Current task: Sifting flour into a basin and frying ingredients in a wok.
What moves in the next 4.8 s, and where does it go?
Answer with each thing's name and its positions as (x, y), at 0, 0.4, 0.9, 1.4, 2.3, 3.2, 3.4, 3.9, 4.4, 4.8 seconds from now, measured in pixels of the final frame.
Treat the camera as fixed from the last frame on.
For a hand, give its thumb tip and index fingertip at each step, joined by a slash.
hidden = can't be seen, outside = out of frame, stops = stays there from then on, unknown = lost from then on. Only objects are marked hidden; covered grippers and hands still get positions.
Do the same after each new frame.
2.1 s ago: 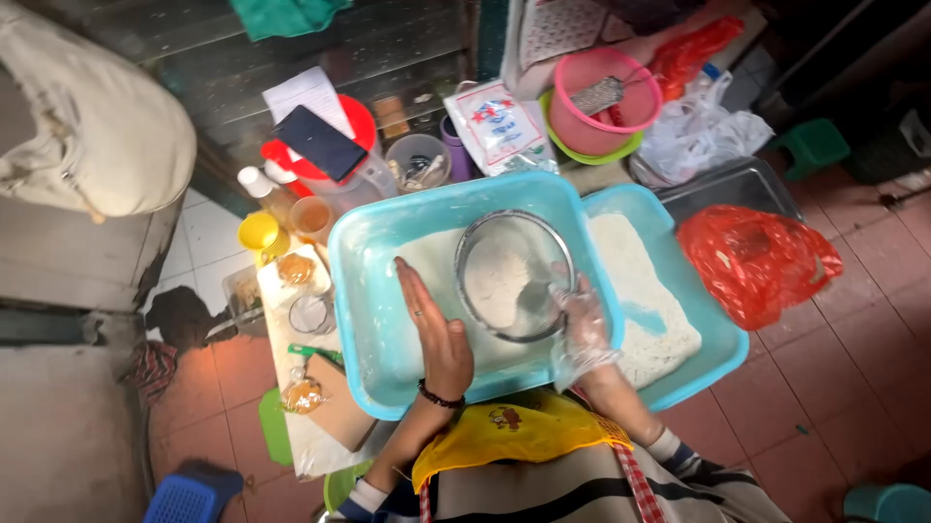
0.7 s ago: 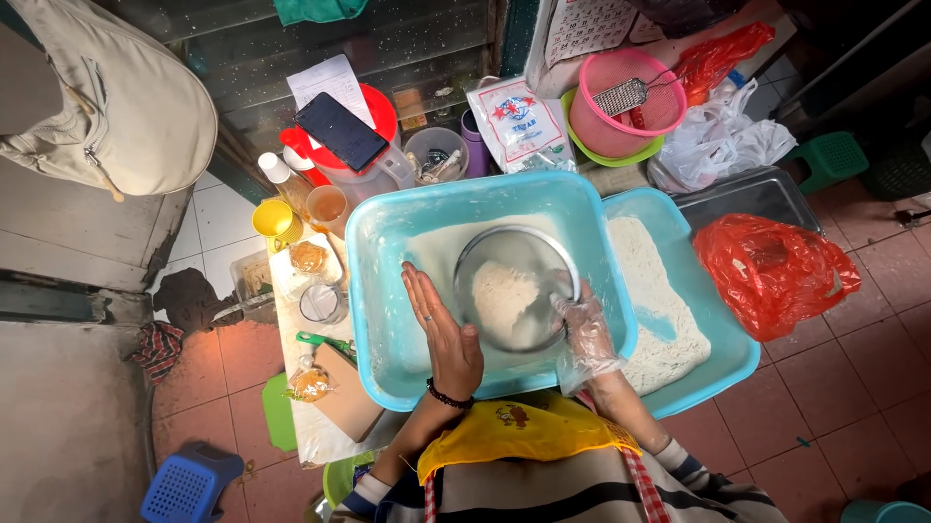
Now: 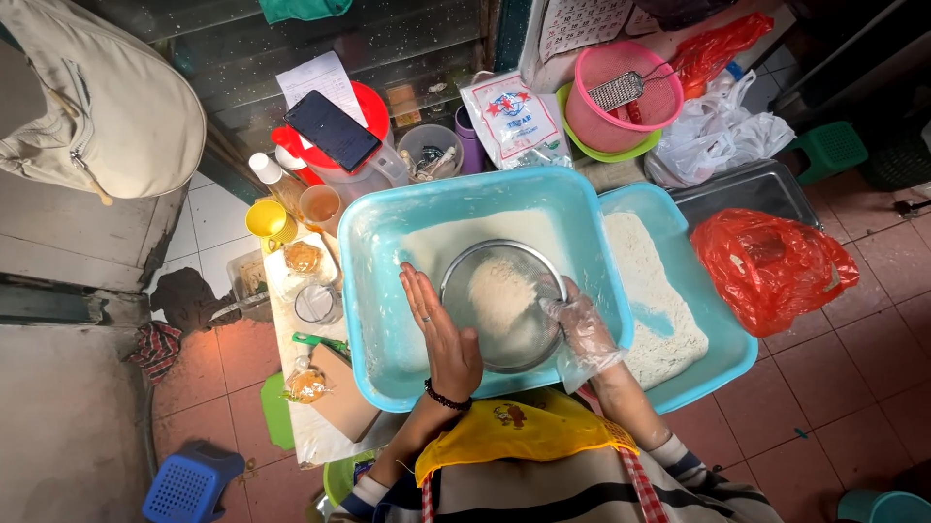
round metal sieve: (503, 305) (503, 304) (516, 287) (504, 310) (516, 290) (506, 311) (508, 308) (515, 291) (510, 307) (516, 302)
right hand: (535, 302)/(540, 284) (538, 298)/(541, 278) (550, 289)/(555, 278) (535, 298)/(538, 278) (551, 294)/(554, 280) (539, 304)/(542, 284) (540, 299)/(543, 281) (550, 293)/(553, 277) (542, 292)/(541, 278) (553, 298)/(550, 279)

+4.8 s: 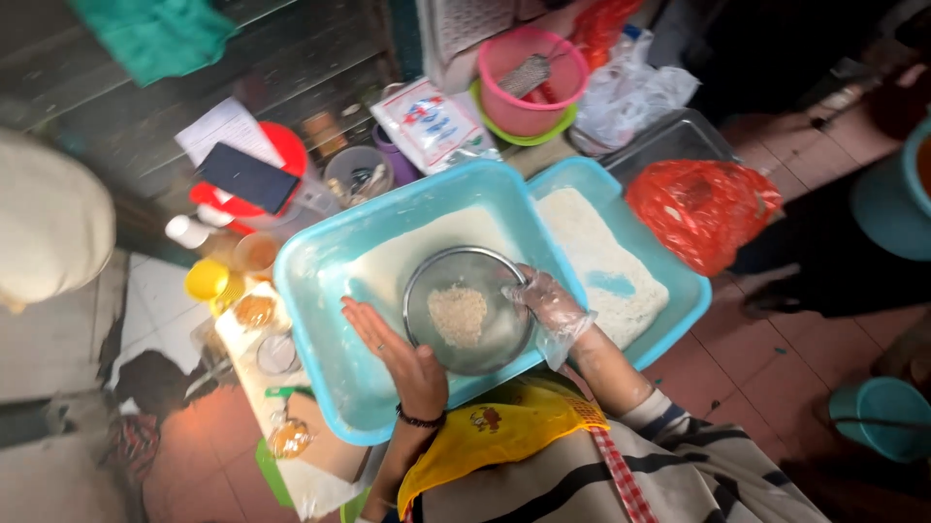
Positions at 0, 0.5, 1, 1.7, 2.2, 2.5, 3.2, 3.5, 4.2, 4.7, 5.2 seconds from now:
round metal sieve: (468, 309) (730, 150) (718, 180) (600, 277) stops
red plastic bag with flour lumps: (701, 211) (701, 211) (701, 211) (701, 211) (702, 174) (699, 183) (692, 190) (700, 193) (806, 265) (890, 291) (675, 177)
left hand: (432, 348)/(364, 302) (422, 339)/(363, 296) (427, 338)/(368, 294) (425, 333)/(363, 293) (420, 332)/(361, 294) (417, 330)/(362, 295) (416, 330)/(358, 294) (417, 329)/(359, 295) (415, 333)/(355, 292) (414, 327)/(359, 287) (407, 328)/(354, 293)
right hand: (503, 295)/(496, 277) (746, 186)/(777, 165) (733, 224)/(734, 178) (628, 268)/(656, 238) (652, 230)/(707, 189) (668, 224)/(677, 229) (693, 224)/(715, 217) (717, 226)/(722, 211) (869, 243)/(886, 237) outside (705, 132)/(727, 127)

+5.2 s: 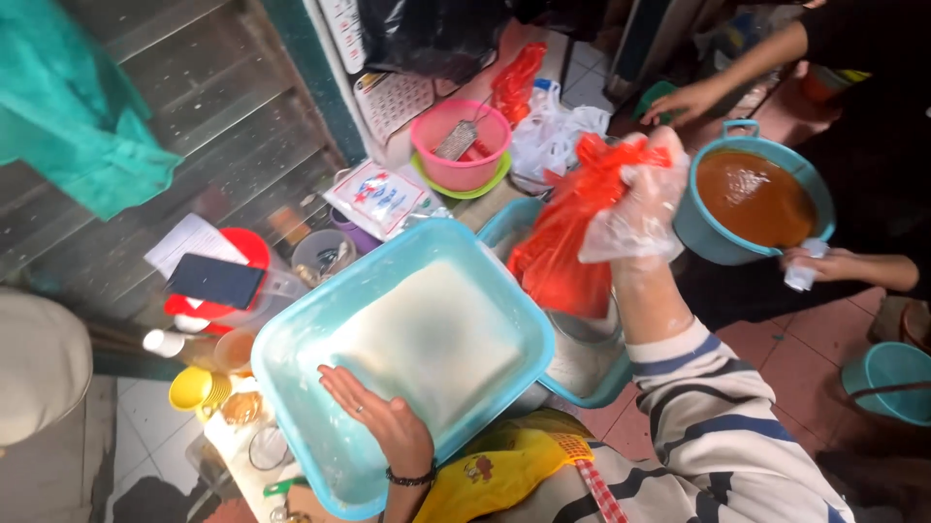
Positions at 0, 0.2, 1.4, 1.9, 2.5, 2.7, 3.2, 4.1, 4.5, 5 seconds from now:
round metal sieve: (585, 323) (585, 323) (585, 323) (585, 323) (588, 306) (580, 302) (588, 291) (602, 286) (612, 261) (442, 327)
red plastic bag with flour lumps: (570, 232) (508, 179) (479, 201) (499, 217) stops
left hand: (393, 393)/(340, 367) (393, 398)/(341, 368) (408, 403)/(352, 365) (407, 397)/(360, 361) (404, 394)/(357, 357) (406, 392)/(355, 357) (404, 395)/(356, 360) (407, 394)/(353, 359) (402, 409)/(350, 368) (385, 425)/(328, 384)
right hand: (630, 175)/(647, 168) (548, 141)/(562, 138) (502, 204)/(513, 197) (548, 236)/(552, 239) (615, 320)/(628, 320) (607, 314)/(635, 301) (625, 286)/(629, 282) (622, 299)/(635, 293) (654, 273)/(655, 267) (484, 321)/(480, 308)

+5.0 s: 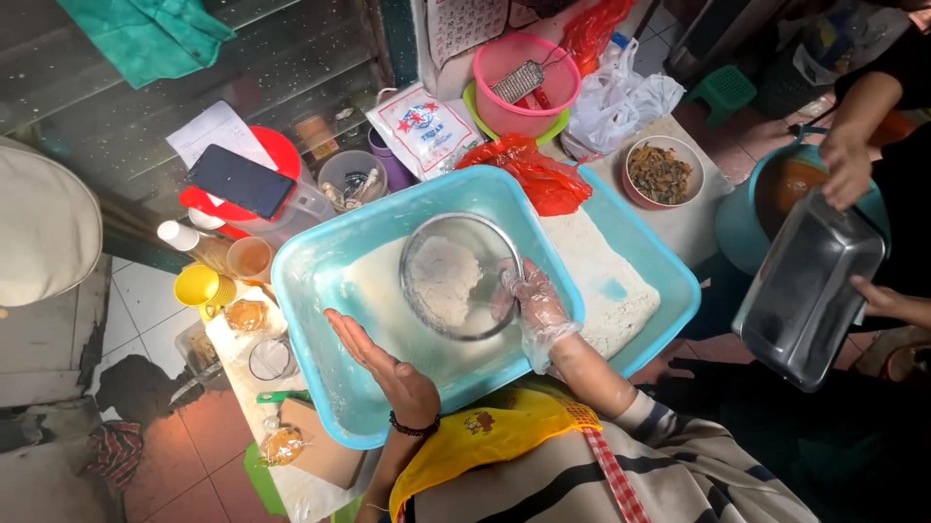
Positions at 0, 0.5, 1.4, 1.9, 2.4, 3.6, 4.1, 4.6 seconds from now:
round metal sieve: (461, 276) (454, 298) (467, 300) (471, 315) (477, 291) (473, 319) (478, 296) (471, 313)
right hand: (504, 277)/(499, 263) (500, 288)/(489, 274) (507, 283)/(503, 264) (511, 288)/(501, 265) (521, 274)/(516, 252) (509, 287)/(499, 269) (515, 275)/(509, 260) (508, 283)/(498, 266)

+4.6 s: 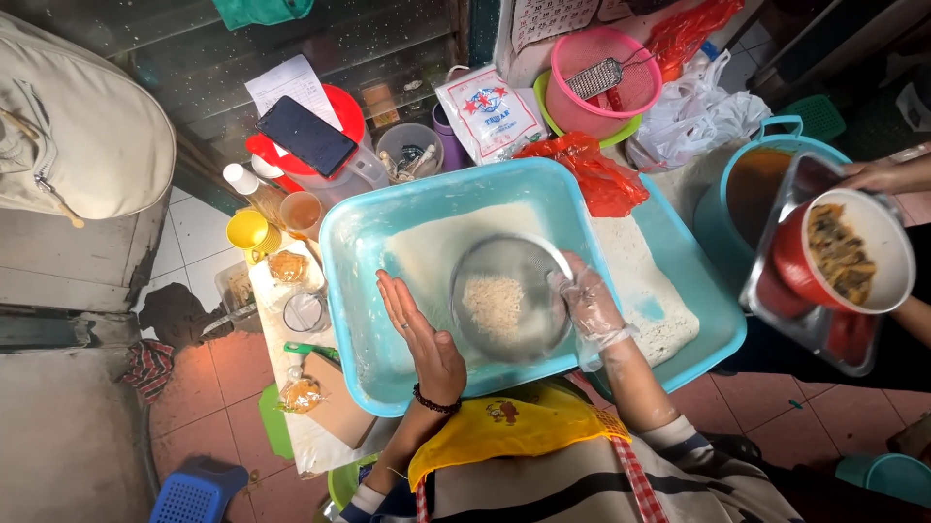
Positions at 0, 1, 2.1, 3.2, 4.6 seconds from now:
round metal sieve: (512, 298) (513, 290) (503, 283) (516, 287) (595, 107)
red plastic bag with flour lumps: (589, 170) (589, 170) (593, 164) (585, 145) (533, 121)
left hand: (440, 329)/(394, 276) (440, 331)/(393, 277) (569, 126)/(566, 122) (569, 58)/(583, 42) (548, 62)/(579, 31)
right hand: (554, 276)/(546, 257) (556, 270)/(554, 248) (546, 273)/(544, 243) (562, 257)/(561, 241) (616, 127)/(646, 106)

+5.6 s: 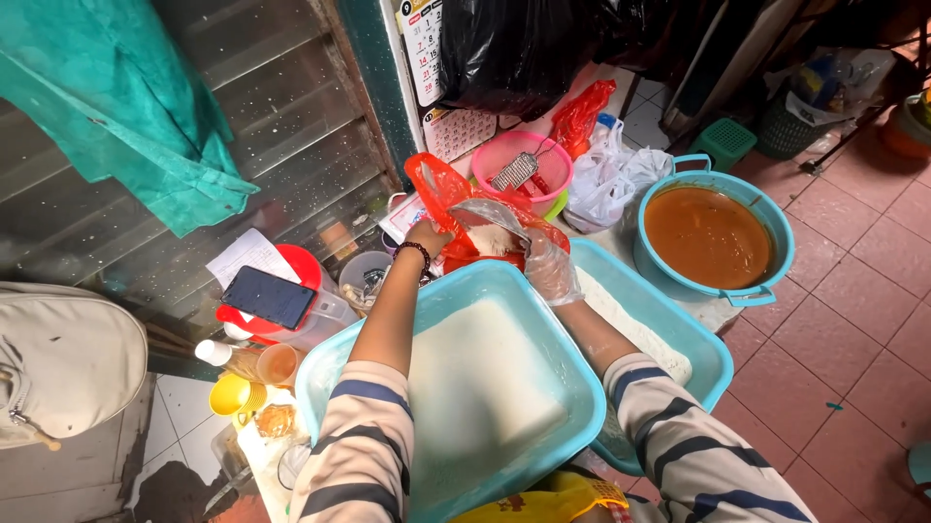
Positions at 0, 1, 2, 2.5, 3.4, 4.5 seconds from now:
round metal sieve: (490, 227) (507, 235) (624, 326) (612, 351) (479, 387) (454, 429)
red plastic bag with flour lumps: (473, 225) (444, 221) (499, 240) stops
left hand: (449, 238)/(441, 239) (413, 262)/(424, 269) (331, 437)/(290, 390) (385, 486)/(337, 454) (351, 520)/(314, 472) (398, 491)/(344, 456)
right hand: (517, 248)/(521, 235) (534, 243)/(547, 237) (674, 326)/(646, 341) (644, 368)/(642, 361) (525, 377)/(522, 368) (494, 418)/(487, 391)

